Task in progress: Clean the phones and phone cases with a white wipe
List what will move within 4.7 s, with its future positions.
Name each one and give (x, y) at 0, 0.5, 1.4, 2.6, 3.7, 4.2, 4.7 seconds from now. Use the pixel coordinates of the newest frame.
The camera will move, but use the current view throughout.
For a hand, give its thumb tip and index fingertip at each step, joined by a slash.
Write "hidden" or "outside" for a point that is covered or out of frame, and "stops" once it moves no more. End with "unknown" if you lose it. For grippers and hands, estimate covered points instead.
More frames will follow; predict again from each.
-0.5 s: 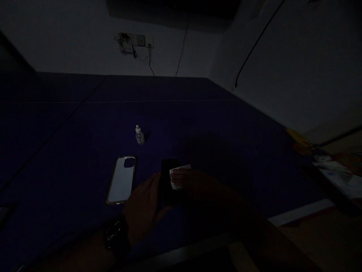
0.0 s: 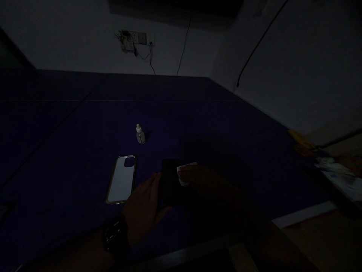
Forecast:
white wipe: (186, 174) (182, 181) (181, 176) (181, 174) (172, 179) (178, 174) (181, 178)
right hand: (189, 186)/(174, 181) (188, 190)/(174, 185) (189, 191)/(173, 179) (182, 189)/(172, 183) (173, 190)/(164, 189) (176, 187)/(167, 185) (185, 190)/(177, 183)

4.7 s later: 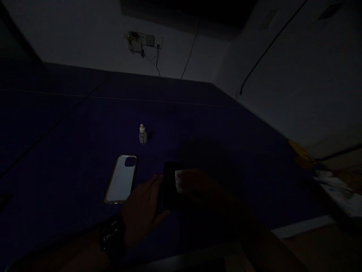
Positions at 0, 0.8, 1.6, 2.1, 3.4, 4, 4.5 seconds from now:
white wipe: (180, 181) (181, 190) (183, 193) (180, 201) (168, 189) (171, 198) (177, 187)
right hand: (185, 194)/(177, 186) (189, 202)/(176, 198) (186, 202)/(176, 198) (186, 205)/(175, 202) (173, 200)/(162, 196) (175, 205)/(165, 202) (181, 200)/(171, 198)

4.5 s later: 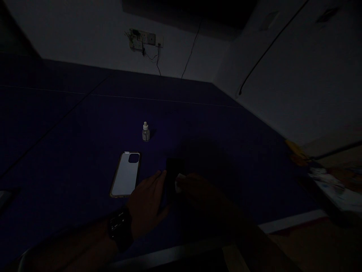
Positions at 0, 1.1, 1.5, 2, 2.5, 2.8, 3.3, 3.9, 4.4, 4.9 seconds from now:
white wipe: (180, 183) (208, 180) (201, 168) (185, 172) (185, 183) (182, 171) (182, 178) (183, 186) (181, 188) (177, 184)
black smartphone: (175, 180) (173, 182) (168, 181) (165, 182) stops
left hand: (167, 201)/(167, 173) (163, 178)/(180, 166) (155, 191)/(162, 169) (151, 196)/(155, 174) (152, 197)/(156, 174) (152, 198)/(156, 175) (152, 197)/(156, 175) (152, 197)/(156, 175) (152, 198)/(155, 175) (154, 199)/(156, 175)
right hand: (184, 196)/(174, 193) (209, 183)/(201, 178) (205, 176)/(197, 170) (190, 182)/(180, 178) (191, 191)/(180, 187) (188, 182)/(177, 176) (189, 188)/(176, 183) (191, 192)/(178, 187) (189, 194)/(176, 188) (185, 191)/(172, 185)

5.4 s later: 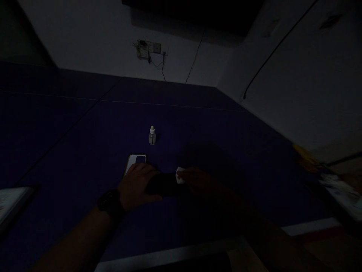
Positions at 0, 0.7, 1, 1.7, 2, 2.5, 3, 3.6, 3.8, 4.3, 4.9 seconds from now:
white wipe: (180, 175) (177, 191) (176, 178) (174, 182) (173, 191) (172, 175) (169, 181) (166, 184) (164, 184) (158, 190) (167, 180)
right hand: (188, 187)/(176, 182) (186, 196)/(173, 191) (183, 188)/(171, 183) (182, 190)/(169, 185) (180, 198)/(168, 193) (178, 185)/(168, 182) (175, 192)/(165, 188) (172, 193)/(161, 189) (169, 192)/(160, 189) (162, 196)/(153, 193) (174, 192)/(162, 186)

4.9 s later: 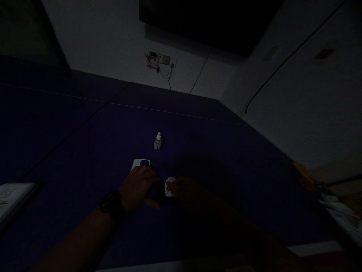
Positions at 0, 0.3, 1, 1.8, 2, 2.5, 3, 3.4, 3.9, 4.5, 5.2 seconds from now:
white wipe: (170, 187) (172, 182) (180, 199) (187, 203) (187, 185) (191, 205) (168, 201) (198, 203) (167, 200) (181, 197) (195, 191)
left hand: (159, 212)/(162, 183) (158, 210)/(162, 183) (158, 210)/(163, 183) (157, 209)/(161, 183) (155, 209)/(161, 183) (157, 206)/(161, 182) (155, 204)/(162, 182) (156, 207)/(162, 182) (154, 205)/(162, 182) (155, 208)/(161, 183) (157, 208)/(162, 184)
right hand: (177, 200)/(165, 193) (178, 193)/(168, 186) (185, 207)/(174, 205) (195, 211)/(182, 204) (191, 198)/(181, 189) (199, 229)/(188, 207) (168, 245)/(156, 206) (204, 230)/(190, 204) (170, 227)/(156, 206) (184, 221)/(170, 202) (201, 205)/(187, 190)

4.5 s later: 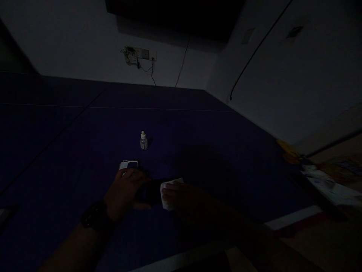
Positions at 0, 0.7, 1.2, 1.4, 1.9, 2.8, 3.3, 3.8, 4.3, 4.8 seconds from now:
white wipe: (171, 193) (186, 184) (164, 186) (188, 181) (159, 186) (185, 181) (178, 189) (188, 192) (190, 191) (187, 182)
left hand: (148, 208)/(152, 182) (150, 208)/(153, 183) (148, 207)/(151, 183) (149, 208)/(152, 182) (147, 206)/(151, 182) (148, 207)/(152, 182) (150, 209)/(152, 183) (149, 208)/(152, 183) (149, 206)/(152, 182) (161, 204)/(163, 182)
right hand: (177, 216)/(161, 200) (193, 197)/(177, 185) (170, 200)/(156, 191) (192, 192)/(178, 182) (163, 200)/(149, 191) (189, 197)/(177, 180) (181, 210)/(167, 192) (192, 206)/(178, 192) (193, 208)/(181, 189) (189, 198)/(179, 180)

